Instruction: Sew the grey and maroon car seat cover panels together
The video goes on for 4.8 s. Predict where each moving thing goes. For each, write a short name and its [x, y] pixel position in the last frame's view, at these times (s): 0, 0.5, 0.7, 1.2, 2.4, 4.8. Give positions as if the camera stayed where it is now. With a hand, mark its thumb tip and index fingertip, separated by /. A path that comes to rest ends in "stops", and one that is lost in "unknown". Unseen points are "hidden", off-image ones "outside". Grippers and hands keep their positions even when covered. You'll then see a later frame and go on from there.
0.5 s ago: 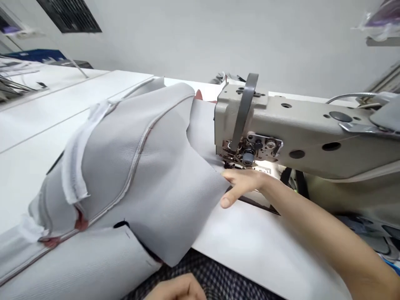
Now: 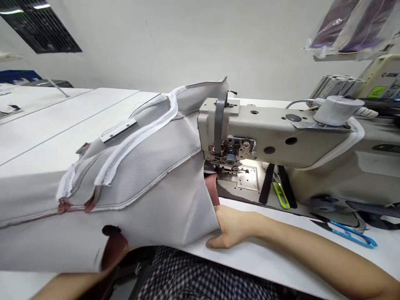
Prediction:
grey and maroon car seat cover: [138, 179] [145, 176] [148, 173] [149, 170] [146, 167] [153, 158]
right hand: [208, 242]/[198, 229] [208, 219]/[207, 210] [204, 208]/[197, 199] [205, 207]/[198, 199] [209, 198]/[206, 196] [191, 222]/[179, 212]

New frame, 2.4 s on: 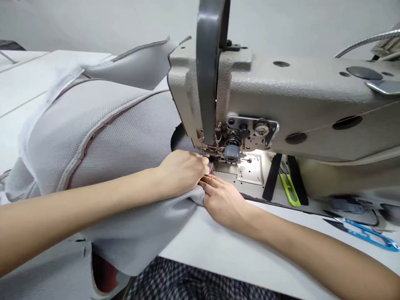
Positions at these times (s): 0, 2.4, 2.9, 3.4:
grey and maroon car seat cover: [109, 163] [117, 150] [136, 143] [128, 149]
left hand: [202, 171]/[198, 176] [133, 170]/[139, 173] unknown
right hand: [202, 196]/[198, 192] [179, 228]/[164, 215] [181, 223]/[167, 215] [180, 221]/[167, 209]

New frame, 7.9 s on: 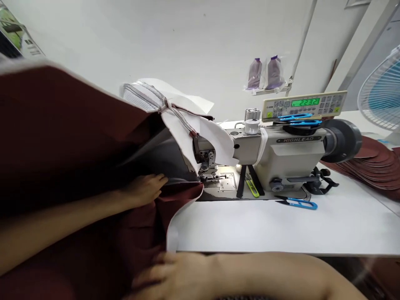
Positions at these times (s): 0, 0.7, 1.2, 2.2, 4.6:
grey and maroon car seat cover: [100, 175] [123, 160] [130, 172] [134, 174] [150, 182]
left hand: [161, 187]/[167, 184] [175, 221]/[181, 223] [174, 213]/[182, 216] [185, 217]/[199, 213] [198, 192]/[200, 197]

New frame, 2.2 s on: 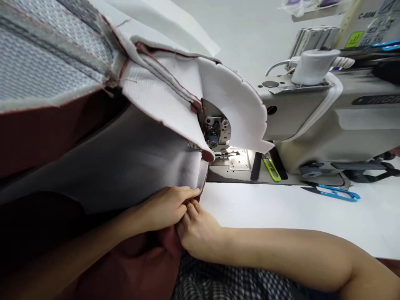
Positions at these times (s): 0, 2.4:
grey and maroon car seat cover: [106, 150] [133, 162]
left hand: [184, 204]/[202, 197] [201, 173]/[203, 178]
right hand: [178, 231]/[179, 221] [198, 195]/[193, 190]

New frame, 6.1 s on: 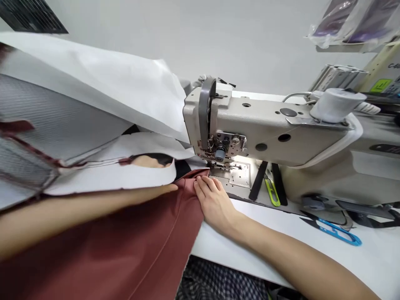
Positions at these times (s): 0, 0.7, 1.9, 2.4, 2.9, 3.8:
grey and maroon car seat cover: [100, 171] [124, 163] [108, 170] [89, 177] [103, 179] [130, 165]
left hand: [180, 180]/[176, 168] [196, 176]/[199, 180] [121, 154]/[119, 141] unknown
right hand: [201, 198]/[195, 182] [201, 196]/[197, 181] [202, 207]/[191, 190] [188, 207]/[182, 190] [185, 206]/[182, 191] [185, 211]/[186, 207]

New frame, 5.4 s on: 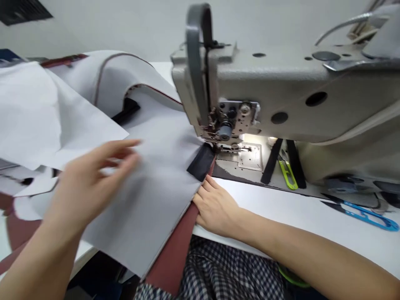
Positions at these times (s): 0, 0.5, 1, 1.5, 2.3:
grey and maroon car seat cover: [112, 167] [76, 183] [112, 171] [134, 160] [132, 157]
right hand: [192, 213]/[188, 194] [186, 227]/[189, 227] [182, 227]/[180, 228] [180, 230]/[177, 228] [185, 213]/[184, 213]

